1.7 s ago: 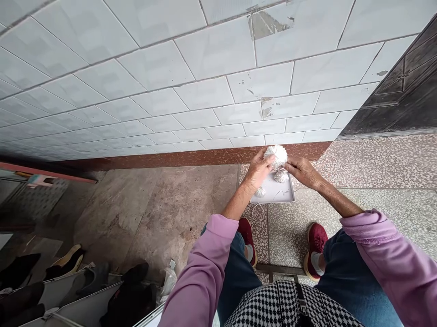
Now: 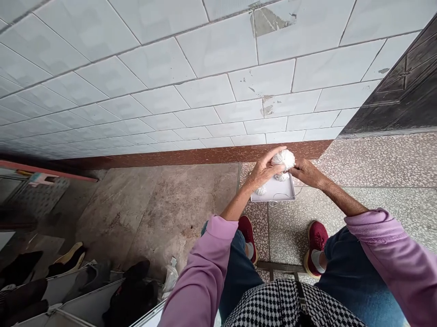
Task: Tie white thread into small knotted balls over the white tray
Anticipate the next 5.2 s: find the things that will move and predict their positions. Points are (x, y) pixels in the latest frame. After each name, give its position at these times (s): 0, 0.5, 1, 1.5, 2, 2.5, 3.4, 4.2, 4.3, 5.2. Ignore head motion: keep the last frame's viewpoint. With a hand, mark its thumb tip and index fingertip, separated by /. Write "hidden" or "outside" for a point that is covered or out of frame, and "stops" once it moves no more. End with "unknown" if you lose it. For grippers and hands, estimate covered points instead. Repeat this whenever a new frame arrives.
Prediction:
large white thread ball: (283, 161) (281, 162) (284, 170) (292, 178) (273, 153) (287, 171) (269, 148) (201, 145) (216, 145) (278, 166)
small white thread ball: (261, 190) (261, 190) (261, 190) (261, 190) (261, 190) (261, 185) (263, 177) (265, 195) (265, 194) (266, 186)
left hand: (285, 167)/(285, 149) (285, 163)/(281, 149) (290, 175)/(291, 164) (294, 177)/(294, 174) (274, 153)/(272, 149) (289, 178)/(291, 162) (266, 148)/(270, 143) (199, 144)/(198, 143) (213, 143)/(211, 142) (284, 168)/(281, 161)
right hand: (286, 170)/(294, 176) (285, 170)/(290, 176) (294, 157)/(298, 167) (300, 146)/(309, 158) (279, 166)/(284, 175) (291, 157)/(305, 164) (286, 160)/(297, 168) (388, 142)/(378, 154) unknown

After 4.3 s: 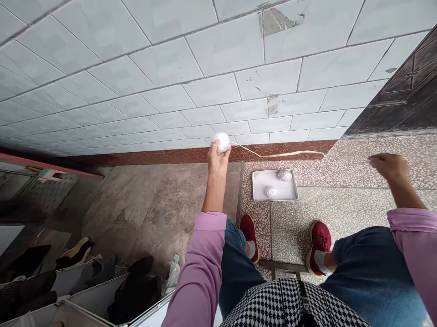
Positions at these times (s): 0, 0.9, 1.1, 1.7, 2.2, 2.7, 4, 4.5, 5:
large white thread ball: (221, 143) (283, 165) (294, 171) (277, 155) (293, 169) (276, 155) (276, 153) (283, 165) (287, 162)
small white thread ball: (268, 193) (270, 184) stops
left hand: (219, 141)/(216, 140) (289, 166)/(286, 159) (294, 167)/(292, 172) (280, 154)/(276, 148) (293, 174)/(294, 159) (276, 154)/(271, 148) (275, 153)/(272, 147) (288, 170)/(282, 157) (283, 163)/(287, 154)

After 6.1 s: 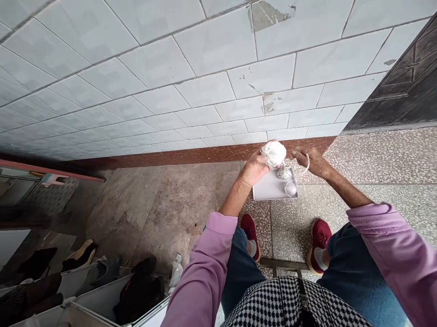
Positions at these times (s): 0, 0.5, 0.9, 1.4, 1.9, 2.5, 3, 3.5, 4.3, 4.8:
large white thread ball: (274, 154) (273, 151) (280, 159) (278, 156) (266, 151) (285, 164) (271, 154) (288, 169) (278, 158) (286, 171)
left hand: (270, 159)/(275, 143) (277, 159)/(273, 142) (279, 156)/(278, 148) (279, 157)/(277, 149) (272, 154)/(267, 144) (283, 163)/(284, 155) (278, 158)/(271, 146) (286, 167)/(289, 160) (285, 164)/(278, 152) (288, 166)/(288, 161)
right hand: (288, 152)/(293, 161) (284, 166)/(276, 153) (282, 161)/(276, 154) (286, 158)/(280, 149) (274, 166)/(276, 174) (286, 153)/(292, 163) (276, 169)/(285, 177) (289, 154)/(297, 162) (285, 160)/(294, 169) (286, 156)/(297, 161)

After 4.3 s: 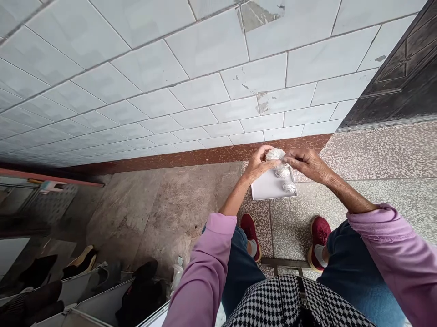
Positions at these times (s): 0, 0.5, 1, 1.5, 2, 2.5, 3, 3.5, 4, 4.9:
large white thread ball: (275, 157) (283, 169) (276, 154) (272, 158) (278, 159) (263, 150) (281, 164) (269, 152) (278, 165) (281, 162)
small white thread ball: (288, 186) (288, 186) (286, 183) (281, 185) (281, 183) (275, 183) stops
left hand: (282, 162)/(275, 151) (284, 165)/(285, 160) (274, 156)/(276, 148) (278, 162)/(272, 152) (275, 160)/(274, 150) (268, 153)/(257, 146) (281, 166)/(278, 157) (268, 150)/(266, 145) (282, 165)/(278, 156) (280, 161)/(278, 155)
right hand: (281, 159)/(291, 168) (282, 154)/(294, 160) (282, 153)/(290, 162) (281, 158)/(294, 166) (281, 152)/(287, 159) (271, 168)/(281, 177) (284, 151)/(297, 159) (274, 158)/(285, 167) (284, 154)/(296, 162) (280, 149)/(287, 156)

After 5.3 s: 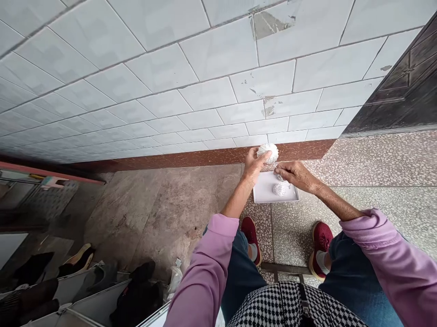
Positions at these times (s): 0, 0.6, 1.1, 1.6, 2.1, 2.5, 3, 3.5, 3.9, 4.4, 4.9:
large white thread ball: (268, 154) (293, 169) (302, 155) (280, 152) (274, 165) (283, 166) (284, 167) (270, 156) (269, 157) (281, 174) (270, 154)
small white thread ball: (280, 189) (279, 186) (280, 185) (265, 193) (262, 196) stops
left hand: (273, 152)/(264, 149) (296, 166)/(292, 165) (302, 151)/(300, 148) (290, 151)/(281, 144) (275, 160)/(276, 160) (283, 160)/(285, 161) (285, 168)/(285, 156) (269, 155)/(266, 148) (277, 160)/(267, 150) (282, 172)/(286, 166) (267, 150)/(271, 147)
right hand: (276, 169)/(285, 177) (296, 154)/(308, 162) (309, 151)/(312, 161) (287, 163)/(296, 171) (275, 154)/(287, 163) (284, 151)/(297, 160) (287, 152)/(292, 156) (279, 161)/(286, 167) (277, 164)/(288, 171) (279, 155)/(291, 162) (279, 156)/(286, 164)

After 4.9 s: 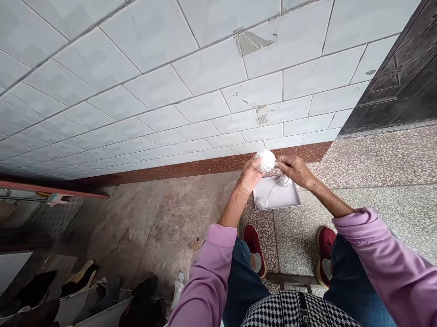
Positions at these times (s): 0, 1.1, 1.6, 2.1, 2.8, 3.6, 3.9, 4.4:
large white thread ball: (265, 161) (279, 175) (281, 180) (258, 159) (277, 178) (279, 176) (265, 166) (261, 159)
left hand: (261, 158)/(265, 154) (280, 172)/(282, 166) (281, 183)/(283, 167) (261, 160)/(255, 151) (281, 186)/(281, 168) (275, 174)/(283, 161) (261, 161)/(268, 155) (257, 153)/(258, 152)
right hand: (274, 163)/(282, 170) (277, 159)/(290, 168) (277, 162)/(289, 165) (269, 171)/(281, 177) (271, 170)/(288, 174) (279, 160)/(293, 166) (275, 163)/(283, 170) (271, 176)/(276, 182)

